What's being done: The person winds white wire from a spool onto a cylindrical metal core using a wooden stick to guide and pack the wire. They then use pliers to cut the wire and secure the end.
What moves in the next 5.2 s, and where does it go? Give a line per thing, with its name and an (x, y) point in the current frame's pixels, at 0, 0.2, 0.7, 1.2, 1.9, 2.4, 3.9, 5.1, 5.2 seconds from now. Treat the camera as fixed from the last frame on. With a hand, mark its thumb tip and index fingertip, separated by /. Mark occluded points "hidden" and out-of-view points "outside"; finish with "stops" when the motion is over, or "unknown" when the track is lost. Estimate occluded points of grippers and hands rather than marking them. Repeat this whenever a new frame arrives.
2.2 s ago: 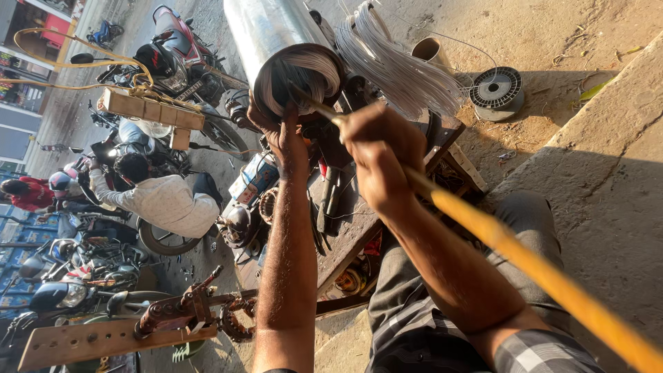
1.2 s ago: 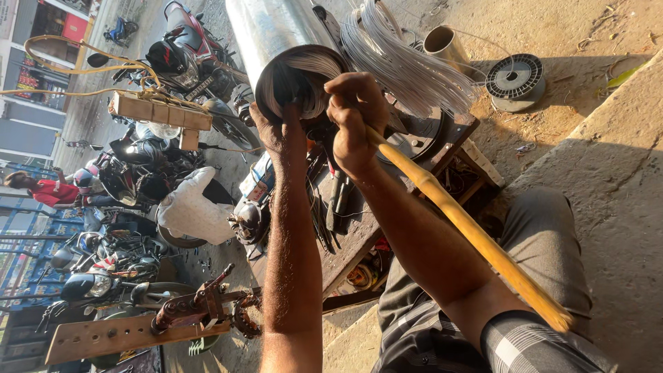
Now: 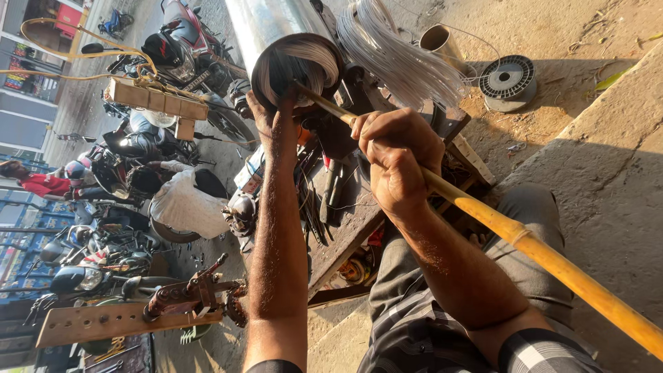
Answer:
yellow bamboo stick: (440, 186) (462, 207) (493, 224) (491, 253) (447, 200) (429, 213) (390, 268) (364, 271) (368, 267)
cylindrical metal motor core with white windings: (285, 46) (285, 48) (290, 36) (332, 8) (325, 24) (305, 32) (295, 30) (287, 37) (285, 34)
left hand: (289, 90)/(268, 78) (278, 96)/(260, 80) (281, 84)/(236, 47) (313, 11)/outside (307, 19)/(295, 11) (288, 38)/(266, 12) (307, 66)/(300, 79) (314, 72)/(281, 74) (311, 75)/(284, 72)
right hand: (385, 143)/(375, 136) (412, 163)/(402, 154) (467, 201)/(438, 165) (445, 180)/(436, 164) (387, 128)/(373, 123) (363, 142)/(349, 137) (337, 192)/(321, 195) (316, 199)/(297, 201) (318, 193)/(302, 193)

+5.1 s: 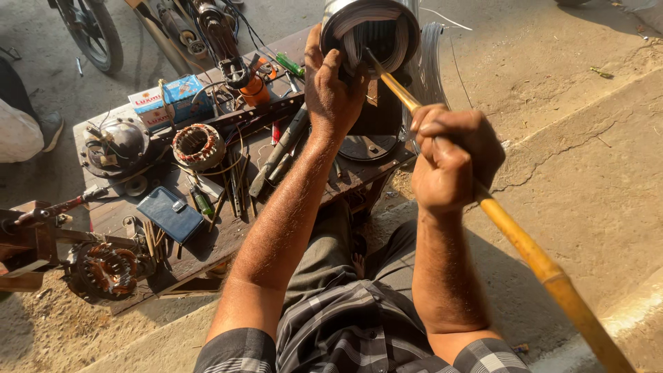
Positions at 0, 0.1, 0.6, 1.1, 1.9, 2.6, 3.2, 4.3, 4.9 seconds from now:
yellow bamboo stick: (476, 191) (473, 190) (466, 135) (494, 105) (469, 129) (502, 148) (457, 158) (500, 177) (508, 188)
left hand: (367, 67)/(344, 49) (364, 67)/(345, 50) (367, 67)/(345, 56) (370, 65)/(347, 54) (371, 64)/(355, 51) (374, 65)/(357, 49) (370, 68)/(355, 62) (375, 67)/(362, 52) (376, 68)/(358, 62)
right hand: (450, 139)/(438, 135) (449, 137)/(441, 131) (433, 71)/(423, 64) (445, 49)/(429, 53) (429, 60)/(418, 55) (463, 83)/(444, 85) (430, 92)/(420, 84) (455, 123)/(440, 115) (475, 133)/(472, 125)

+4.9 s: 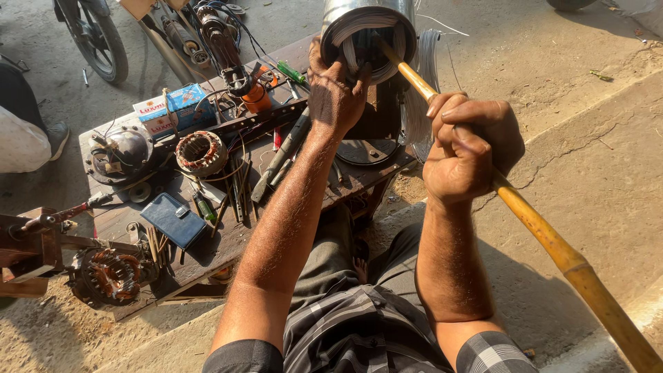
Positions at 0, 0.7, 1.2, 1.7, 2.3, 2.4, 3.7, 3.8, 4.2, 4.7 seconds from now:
yellow bamboo stick: (496, 180) (470, 193) (508, 202) (456, 139) (486, 104) (484, 113) (514, 207) (513, 207) (506, 190) (514, 194)
left hand: (369, 69)/(351, 64) (368, 73)/(350, 50) (368, 73)/(357, 55) (371, 75)/(349, 67) (372, 74)/(360, 60) (370, 74)/(359, 60) (375, 72)/(360, 56) (375, 68)/(359, 60) (376, 65)/(364, 65) (365, 67)/(308, 21)
right hand: (462, 127)/(459, 119) (445, 141)/(433, 135) (488, 151)/(480, 145) (417, 67)/(404, 59) (434, 50)/(419, 51) (436, 55)/(419, 57) (493, 163)/(492, 152) (495, 166)/(493, 155) (479, 144)/(474, 130) (487, 139)/(476, 133)

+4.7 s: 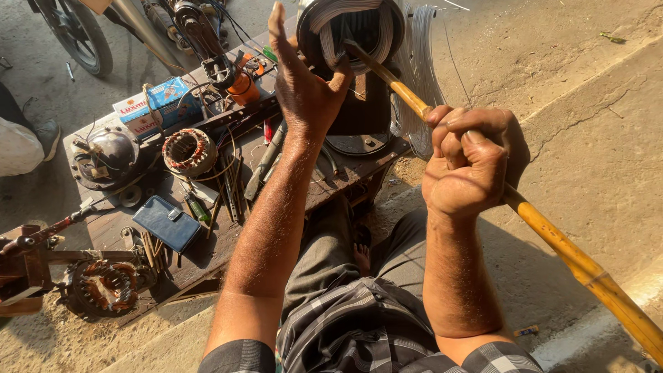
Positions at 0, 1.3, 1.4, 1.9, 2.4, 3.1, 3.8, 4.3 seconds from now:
yellow bamboo stick: (504, 194) (484, 212) (493, 210) (458, 211) (441, 180) (442, 136) (453, 181) (442, 119)
cylindrical metal motor core with white windings: (350, 27) (354, 28) (355, 29) (353, 23) (362, 24) (368, 21) (357, 17) (349, 26)
left hand: (344, 58)/(275, 14) (345, 51)/(294, 12) (344, 52)/(295, 10) (344, 48)/(291, 10) (346, 47)/(291, 8) (345, 46)/(286, 4) (340, 40)/(289, 4) (344, 46)/(290, 9)
right hand: (474, 135)/(462, 129) (475, 173)/(453, 168) (478, 166)/(455, 162) (414, 151)/(403, 145) (397, 131)/(382, 116) (392, 73)/(378, 75) (410, 144)/(395, 124) (388, 49)/(374, 46)

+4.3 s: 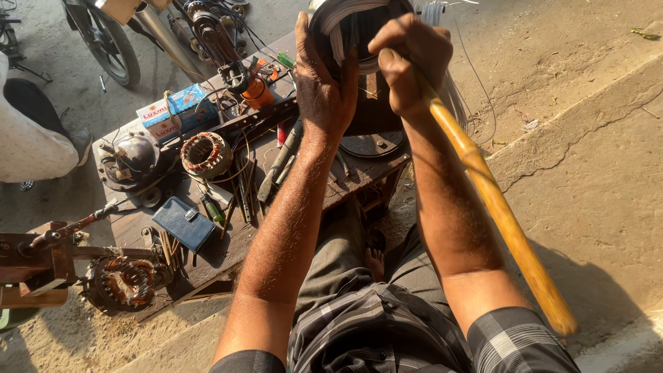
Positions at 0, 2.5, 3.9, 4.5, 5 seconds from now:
yellow bamboo stick: (448, 122) (502, 236) (279, 148) (288, 167) (317, 147)
cylindrical metal motor core with white windings: (359, 28) hidden (381, 33) stops
right hand: (391, 52)/(378, 49) (510, 237)/(480, 214) (293, 142)/(291, 143) (310, 165)/(307, 147) (369, 93)/(379, 75)

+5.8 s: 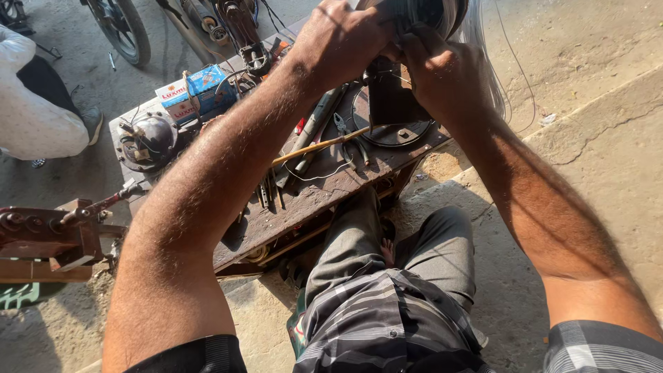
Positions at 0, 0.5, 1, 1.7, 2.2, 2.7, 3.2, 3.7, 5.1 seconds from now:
cylindrical metal motor core with white windings: (416, 12) (404, 14) (409, 18) (394, 14) (398, 17) (395, 16) (396, 18) (397, 20) (400, 13)
left hand: (384, 44)/(387, 33) (392, 68)/(380, 41) (381, 47)/(382, 36) (366, 54)/(383, 30) (377, 51)/(373, 46) (373, 59)/(377, 40) (377, 68)/(367, 45) (390, 75)/(381, 67) (382, 51)/outside
right hand: (405, 43)/(404, 41) (388, 61)/(386, 38) (395, 39)/(410, 49) (392, 53)/(396, 40) (388, 50)/(406, 57) (382, 47)/(394, 39) (394, 54)/(402, 41) (405, 52)/(398, 41) (390, 51)/outside

